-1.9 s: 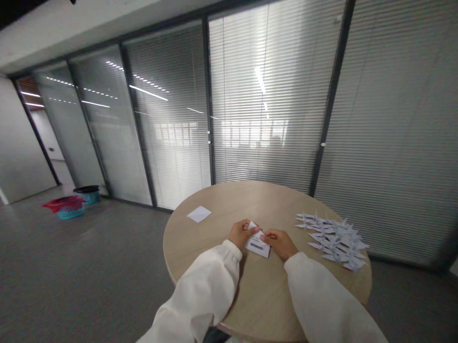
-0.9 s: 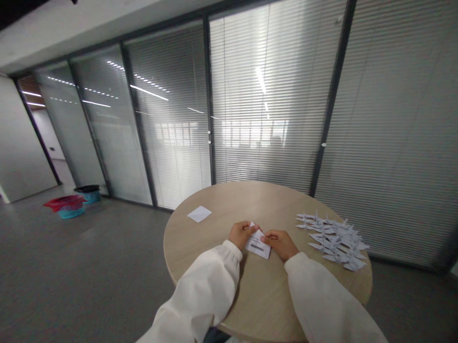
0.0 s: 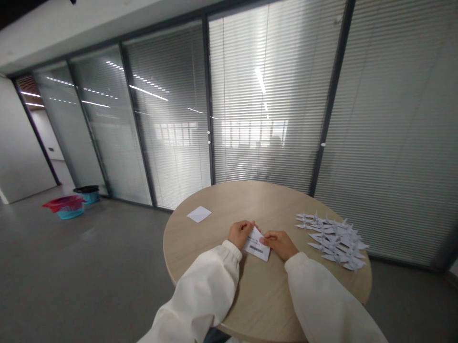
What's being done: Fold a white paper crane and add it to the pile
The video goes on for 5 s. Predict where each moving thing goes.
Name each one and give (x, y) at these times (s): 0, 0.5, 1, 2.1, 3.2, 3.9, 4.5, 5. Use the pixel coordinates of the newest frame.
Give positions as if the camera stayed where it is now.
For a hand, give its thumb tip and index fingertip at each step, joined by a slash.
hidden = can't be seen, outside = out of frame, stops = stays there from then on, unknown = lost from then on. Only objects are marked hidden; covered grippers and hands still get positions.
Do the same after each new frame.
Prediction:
white folded paper with printed barcode: (257, 245) (256, 246) (258, 245) (258, 245) (256, 241) (262, 237) (267, 235) (267, 239)
left hand: (255, 222)/(258, 231) (253, 221)/(256, 231) (262, 232)/(257, 234) (262, 234)/(259, 235) (260, 230)/(257, 230) (255, 223)/(256, 229) (255, 221)/(259, 231) (267, 242)/(266, 224)
right hand: (261, 240)/(261, 243) (261, 241)/(261, 243) (262, 240)/(262, 243) (263, 238)/(262, 243) (263, 237)/(261, 239) (271, 228)/(270, 231) (276, 225)/(274, 227) (275, 225)/(271, 223)

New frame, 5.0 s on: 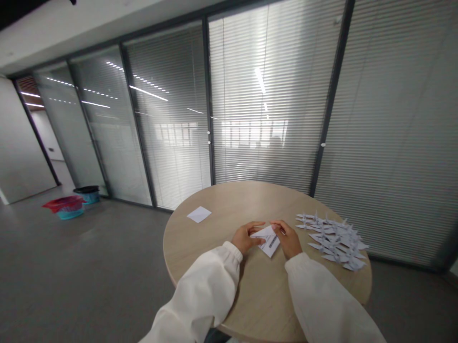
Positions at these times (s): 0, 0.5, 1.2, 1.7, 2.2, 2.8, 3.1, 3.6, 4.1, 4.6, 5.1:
white folded paper with printed barcode: (267, 239) (266, 237) (260, 229) (259, 226) (260, 225) (263, 230) (264, 230) (266, 233) (269, 229) (264, 229) (265, 229)
left hand: (267, 243)/(266, 224) (261, 229)/(263, 228) (256, 225)/(257, 229) unknown
right hand: (274, 225)/(271, 224) (275, 225)/(269, 221) (272, 232)/(265, 223) (264, 237)/(260, 233) (264, 234)/(262, 233) (267, 231)/(269, 230) (267, 231)/(269, 228) (267, 233)/(269, 218) (270, 229)/(273, 216) (268, 232)/(269, 222) (267, 232)/(268, 226)

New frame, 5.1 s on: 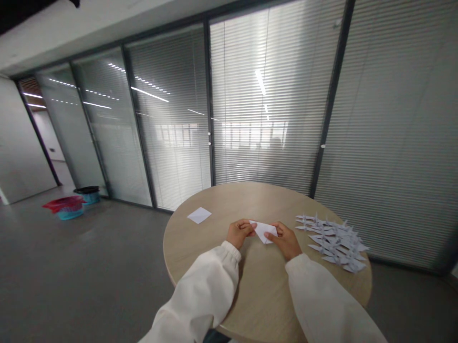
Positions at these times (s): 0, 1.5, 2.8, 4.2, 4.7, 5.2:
left hand: (256, 225)/(256, 225) (258, 225)/(259, 228) (260, 230)/(260, 237) stops

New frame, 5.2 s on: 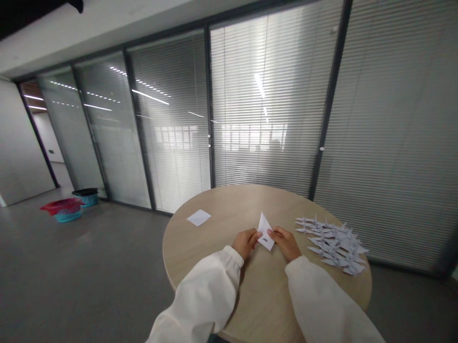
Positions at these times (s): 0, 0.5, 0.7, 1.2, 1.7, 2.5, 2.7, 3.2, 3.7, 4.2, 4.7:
white folded paper with printed barcode: (266, 232) (263, 229) (264, 229) (264, 227) (263, 227) (262, 233) (265, 240) (261, 235) (260, 237) (262, 240) (258, 238)
left hand: (260, 233)/(259, 243) (255, 228)/(257, 233) (254, 228)/(258, 233) (258, 235)/(259, 220) (256, 234)/(259, 221) (255, 229)/(255, 234) (259, 234)/(256, 239) (253, 226)/(251, 234) (254, 226)/(254, 232) (258, 231)/(257, 232) (255, 227)/(258, 229)

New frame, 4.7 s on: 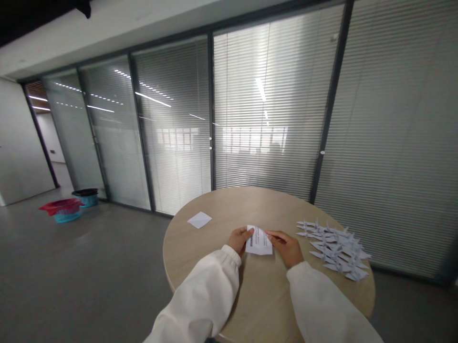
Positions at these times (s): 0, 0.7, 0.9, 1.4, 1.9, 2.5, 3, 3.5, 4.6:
right hand: (271, 237)/(267, 232) (266, 244)/(259, 241) (265, 245)/(258, 242) (265, 245)/(258, 244) (265, 245)/(259, 244) (262, 242)/(261, 246) stops

